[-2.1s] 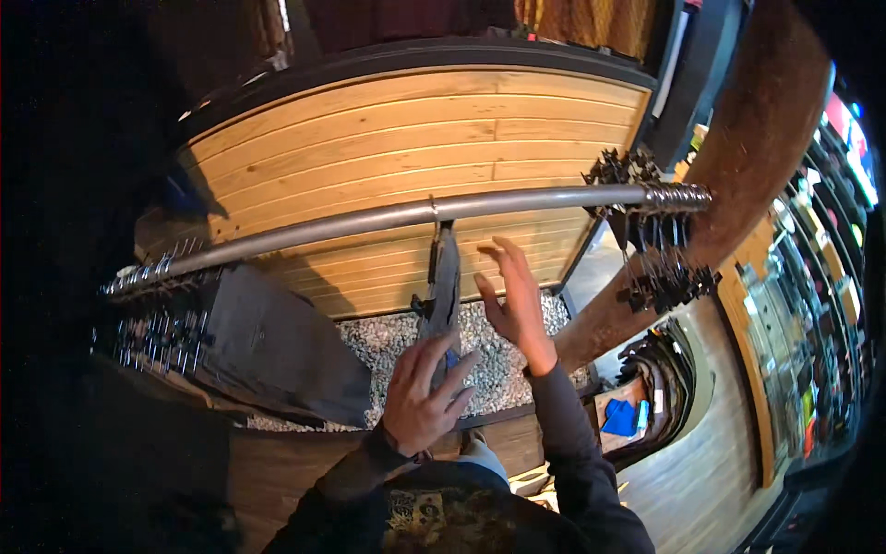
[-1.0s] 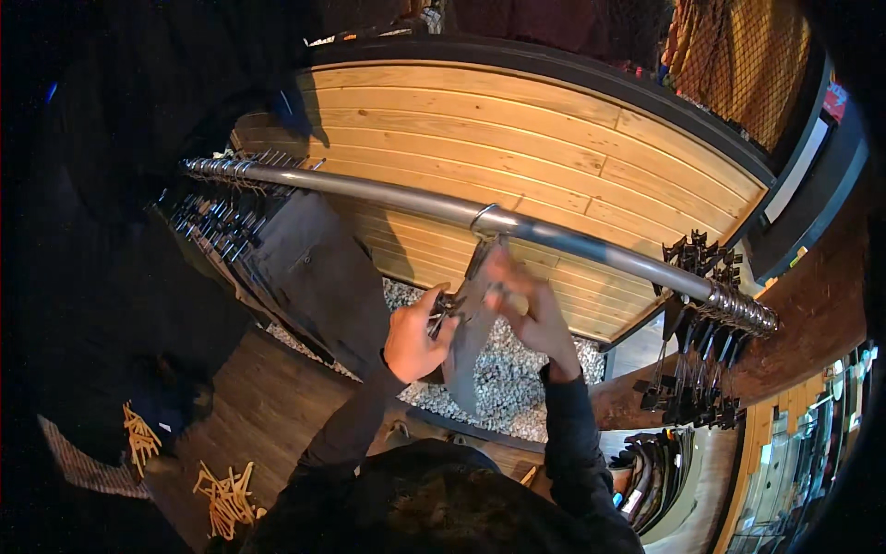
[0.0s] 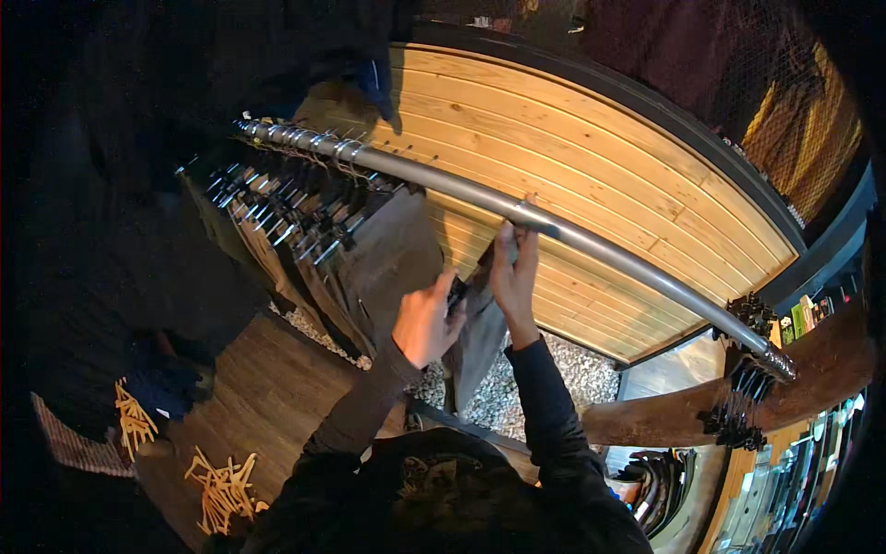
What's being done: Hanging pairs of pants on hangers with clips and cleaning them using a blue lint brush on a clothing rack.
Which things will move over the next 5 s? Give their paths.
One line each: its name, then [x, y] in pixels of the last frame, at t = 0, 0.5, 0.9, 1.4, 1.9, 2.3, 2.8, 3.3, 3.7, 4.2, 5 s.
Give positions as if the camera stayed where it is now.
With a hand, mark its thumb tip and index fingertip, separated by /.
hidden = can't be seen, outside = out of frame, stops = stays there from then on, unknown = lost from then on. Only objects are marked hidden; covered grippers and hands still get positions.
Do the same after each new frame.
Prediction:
gray pants: [476, 332] [396, 302] [412, 279] stops
black clip hanger: [489, 253] [372, 211] hidden hidden hidden hidden hidden hidden hidden hidden hidden
olive green pants: [687, 499] [687, 499] [687, 499] [687, 499] [687, 499] [687, 499] [687, 499] [676, 504] [685, 506] [704, 549] outside
left hand: [459, 307]/[457, 269] [357, 252]/[345, 223] [411, 274]/[403, 249] [599, 406]/[615, 387] [639, 489]/[663, 482] [645, 509]/[665, 506] [677, 493]/[690, 486] [685, 471]/[696, 467] [676, 476]/[686, 470] [691, 506]/[706, 500] [727, 524]/[735, 509]
right hand: [502, 229]/[523, 204] [379, 208]/[400, 176] [454, 272]/[467, 234] [637, 429]/[655, 417] [659, 517]/[669, 516] [653, 544]/[660, 546] [678, 508]/[679, 509] [679, 477]/[681, 478] [690, 488]/[690, 489] outside outside

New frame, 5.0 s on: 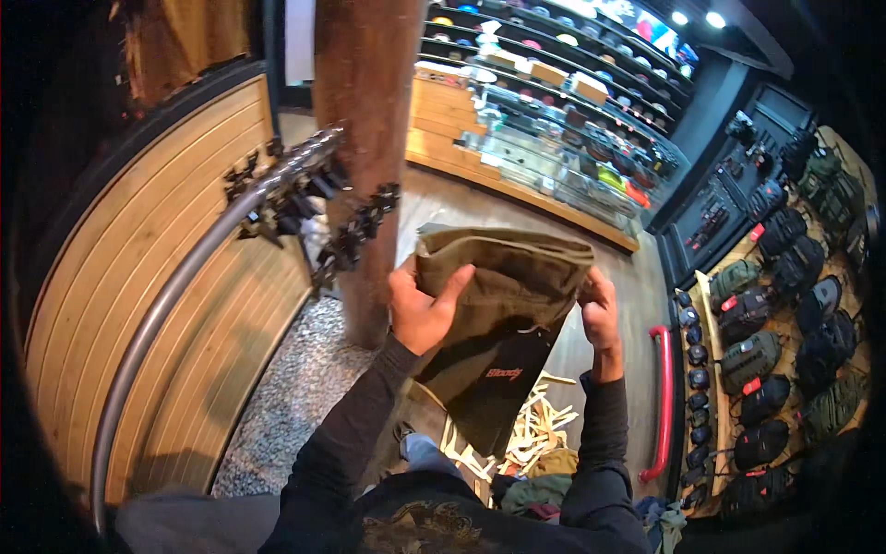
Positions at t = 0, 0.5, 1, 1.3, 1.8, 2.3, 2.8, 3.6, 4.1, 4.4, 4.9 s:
olive green pants: [496, 325] [306, 397] [273, 397] [257, 386] [267, 398] [254, 435] [242, 441] [210, 445] [218, 449] [216, 454] [233, 465]
black clip hanger: hidden hidden [269, 231] [244, 257] [209, 350] [194, 381] [190, 375] [183, 372] [184, 376] [184, 376] [193, 363]
left hand: [467, 270]/[453, 251] [270, 405]/[254, 375] [242, 395]/[229, 384] [226, 391]/[213, 379] [233, 393]/[210, 375] [227, 433]/[205, 417] [214, 443]/[200, 429] [189, 451]/[172, 446] [197, 459]/[179, 454] [199, 459]/[181, 454] [204, 454]/[188, 452]
right hand: [564, 295]/[560, 260] [330, 359]/[338, 342] [268, 246]/[276, 229] [246, 269]/[251, 251] [214, 345]/[206, 330] [194, 377]/[185, 366] [187, 370]/[182, 361] [193, 365]/[182, 348] [225, 394]/[219, 380] [222, 395]/[206, 371] [204, 454]/[171, 441]

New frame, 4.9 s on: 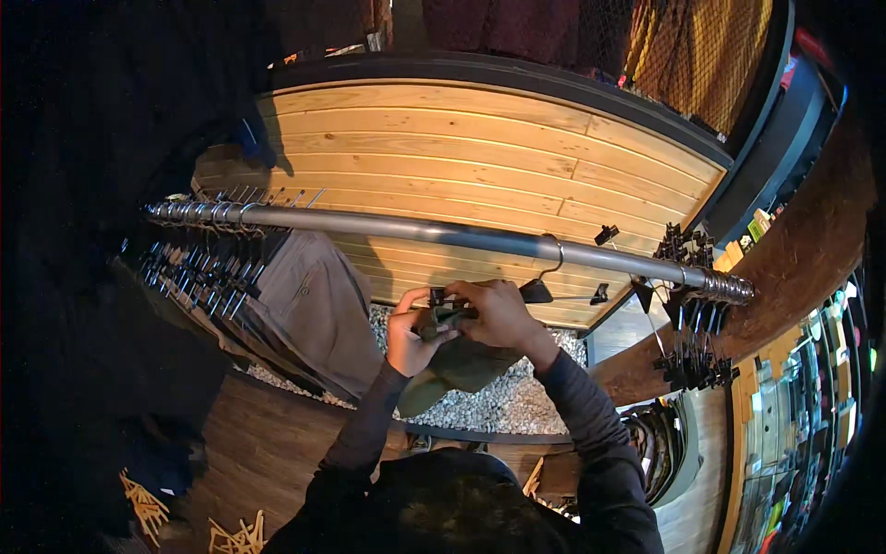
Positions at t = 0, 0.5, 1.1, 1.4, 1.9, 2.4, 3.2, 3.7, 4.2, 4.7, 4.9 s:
olive green pants: [460, 360] [474, 362] [465, 365] [454, 360] [459, 356] [451, 351] [462, 354] [464, 355] [464, 353] [469, 338] [469, 338]
left hand: [451, 327]/[443, 309] [436, 332]/[436, 319] [430, 333]/[427, 320] [420, 330]/[417, 324] [421, 327]/[418, 311] [423, 316]/[421, 304] [436, 315]/[431, 293] [443, 313]/[429, 271] [449, 308]/[430, 263] [441, 303]/[433, 277] [442, 303]/[434, 277]
right hand: [453, 328]/[446, 290] [460, 318]/[448, 289] [452, 326]/[445, 294] [450, 327]/[442, 295] [432, 320]/[430, 290] [436, 288]/[438, 276] [440, 284]/[445, 273] [442, 283]/[448, 272] [443, 279]/[449, 265] [525, 341]/[530, 341] [550, 303]/[563, 289]

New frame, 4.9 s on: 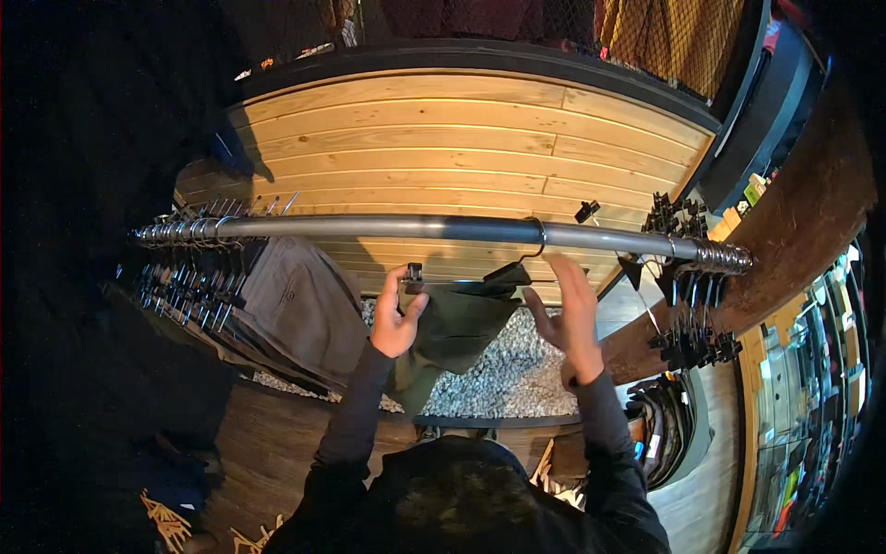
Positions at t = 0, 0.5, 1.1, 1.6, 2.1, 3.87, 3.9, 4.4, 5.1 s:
olive green pants: [454, 330] [459, 329] [473, 338] [472, 328] [468, 315] [470, 331] [465, 329] [485, 329] [464, 337]
black clip hanger: [508, 276] [508, 277] [490, 282] [489, 276] [495, 268] [505, 274] [494, 272] [479, 270] [475, 270]
left hand: [424, 297]/[414, 271] [419, 291]/[414, 280] [439, 297]/[437, 290] [462, 271]/[435, 261] [452, 264]/[408, 260] [457, 279]/[456, 257] [450, 279]/[449, 257] [434, 277]/[432, 255] [428, 280]/[426, 256]
right hand: [535, 289]/[547, 273] [508, 279]/[521, 276] [493, 283]/[503, 268] [493, 281]/[503, 267] [495, 277]/[506, 263] [532, 289]/[530, 263] [526, 295]/[526, 274] [527, 314]/[578, 289] [517, 315]/[577, 278]

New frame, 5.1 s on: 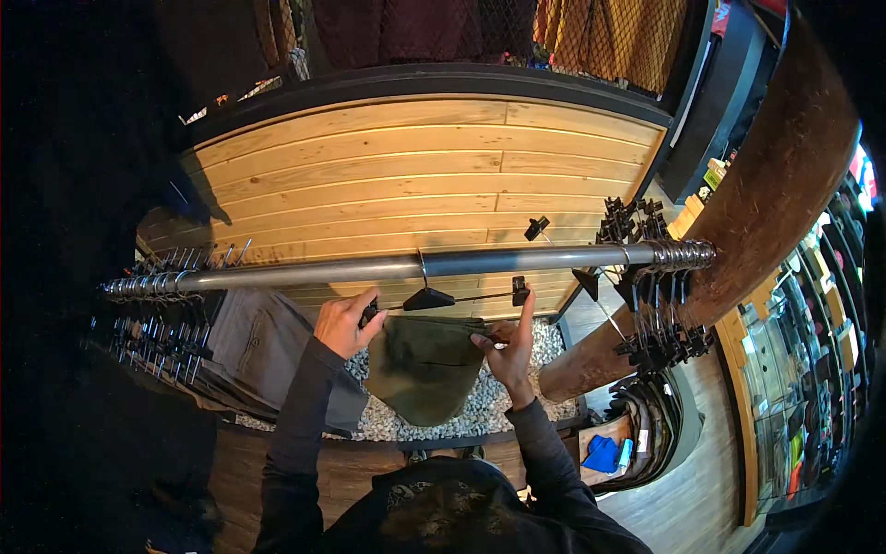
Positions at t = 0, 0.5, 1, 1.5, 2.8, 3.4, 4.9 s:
olive green pants: [425, 364] [434, 363] [416, 358] [431, 360] [449, 372] [446, 379] [461, 374]
black clip hanger: [428, 298] [431, 297] [419, 294] [418, 291] [409, 300] [406, 300] [416, 300]
left hand: [382, 313]/[377, 289] [386, 314]/[383, 291] [376, 308]/[370, 283] [374, 308]/[367, 284] [472, 306]/[470, 277] [471, 313]/[470, 289] [480, 306]/[478, 285]
right hand: [476, 336]/[533, 292] [482, 331]/[526, 282] [466, 337]/[490, 283] [475, 323]/[478, 279] [480, 340]/[480, 324] [471, 345]/[475, 333] [488, 340]/[485, 321]

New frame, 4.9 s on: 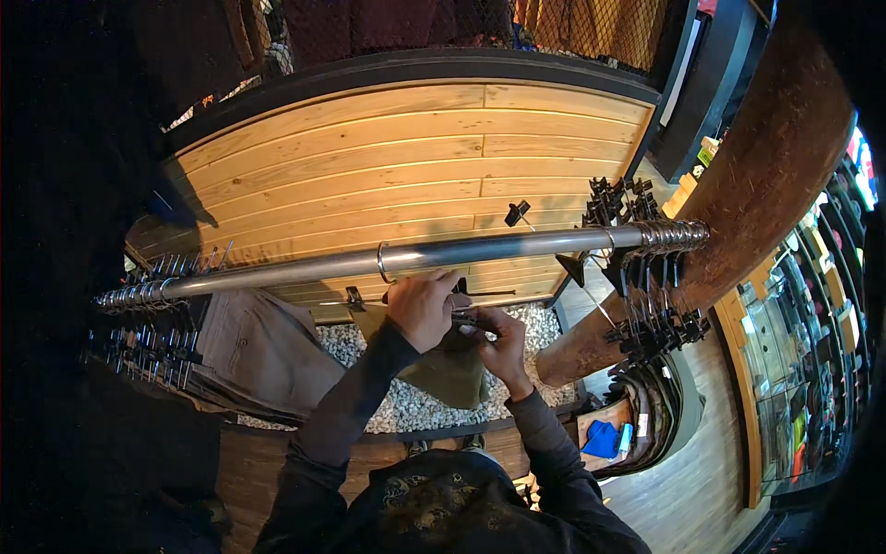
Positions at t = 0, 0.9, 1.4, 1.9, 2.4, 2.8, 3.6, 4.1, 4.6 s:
olive green pants: [447, 367] [453, 365] [450, 365] [447, 374] [440, 369] [445, 366] [448, 360] [442, 369] [381, 343]
left hand: [461, 298]/[459, 276] [442, 300]/[456, 278] [438, 304]/[452, 281] [433, 308]/[454, 279] [430, 311]/[444, 286] [427, 310]/[447, 287] [427, 304]/[446, 283] [433, 312]/[448, 278] [338, 292]/[321, 264]
right hand: [474, 331]/[470, 312] [473, 329]/[469, 312] [468, 327]/[463, 306] [465, 323]/[466, 306] [460, 326]/[460, 309] [459, 323]/[460, 305] [464, 322]/[460, 306] [463, 309]/[468, 297] [435, 302]/[452, 282]

